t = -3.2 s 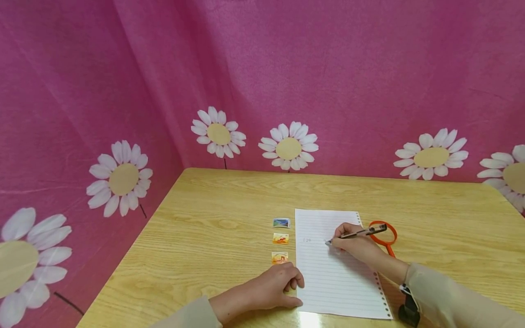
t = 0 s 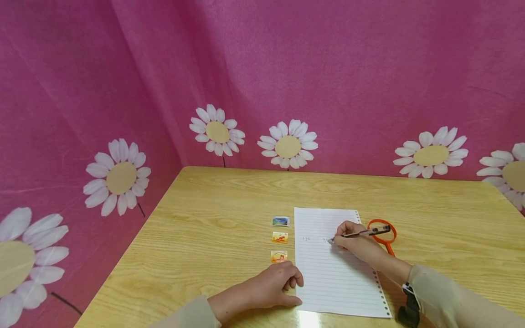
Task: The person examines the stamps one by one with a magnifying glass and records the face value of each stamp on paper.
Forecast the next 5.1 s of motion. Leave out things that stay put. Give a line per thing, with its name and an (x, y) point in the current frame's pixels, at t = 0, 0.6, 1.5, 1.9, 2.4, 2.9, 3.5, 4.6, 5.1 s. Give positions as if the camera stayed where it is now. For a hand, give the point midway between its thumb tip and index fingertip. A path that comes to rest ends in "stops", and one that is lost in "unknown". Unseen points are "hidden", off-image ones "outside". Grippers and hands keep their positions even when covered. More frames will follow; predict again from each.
black ballpoint pen: (360, 233) (359, 234) (364, 235) (368, 237) (383, 238) (400, 241) (428, 244) (458, 247) (464, 245)
right hand: (336, 236) (335, 234) (336, 235) (339, 235) (352, 234) (365, 234) (387, 233) (416, 232) (418, 230)

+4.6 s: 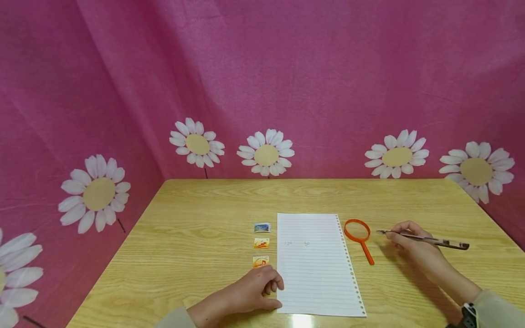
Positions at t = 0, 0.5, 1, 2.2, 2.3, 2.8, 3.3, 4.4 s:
black ballpoint pen: (422, 239) (425, 236) (424, 234) (403, 247) (400, 247) (394, 249) stops
right hand: (385, 228) (386, 226) (387, 224) (386, 222) (385, 223) (381, 225) (381, 228) (370, 240)

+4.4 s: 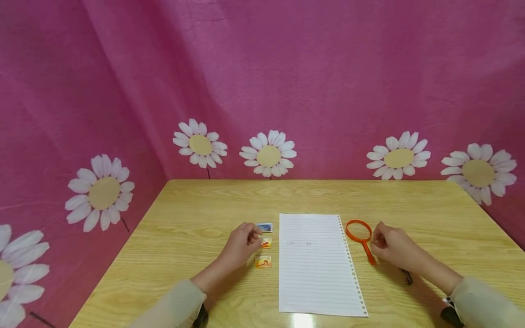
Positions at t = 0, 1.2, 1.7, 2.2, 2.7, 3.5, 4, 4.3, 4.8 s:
orange magnifying glass: (361, 240) (363, 240) (362, 239) (363, 239) (365, 236) (358, 230) (354, 231) (348, 231) (338, 230)
right hand: (371, 240) (364, 250) (368, 250) (370, 249) (373, 247) (368, 239) (363, 237) (359, 237) (349, 236)

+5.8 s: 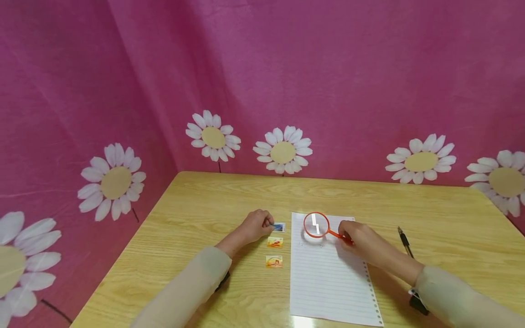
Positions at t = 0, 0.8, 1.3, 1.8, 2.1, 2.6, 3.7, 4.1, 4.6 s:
orange magnifying glass: (326, 230) (308, 230) (303, 230) (298, 230) (296, 231) (297, 231) (305, 231) (314, 232) (324, 232)
right hand: (341, 236) (324, 233) (318, 232) (313, 232) (312, 232) (312, 232) (320, 234) (329, 234) (340, 236)

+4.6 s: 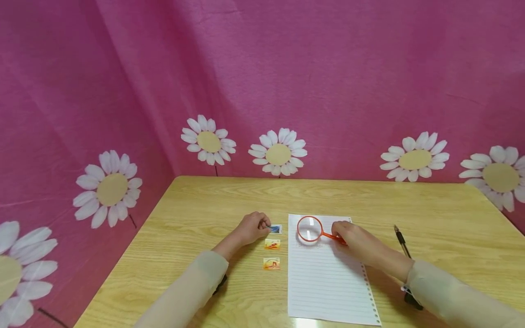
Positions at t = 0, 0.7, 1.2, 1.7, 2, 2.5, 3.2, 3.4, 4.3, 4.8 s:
orange magnifying glass: (320, 232) (338, 235) (351, 235) (366, 237) (375, 238) (387, 241) (389, 240) (390, 240) (380, 246) (380, 245)
right hand: (336, 236) (350, 239) (364, 240) (379, 243) (388, 244) (399, 248) (398, 249) (399, 249) (386, 259) (385, 261)

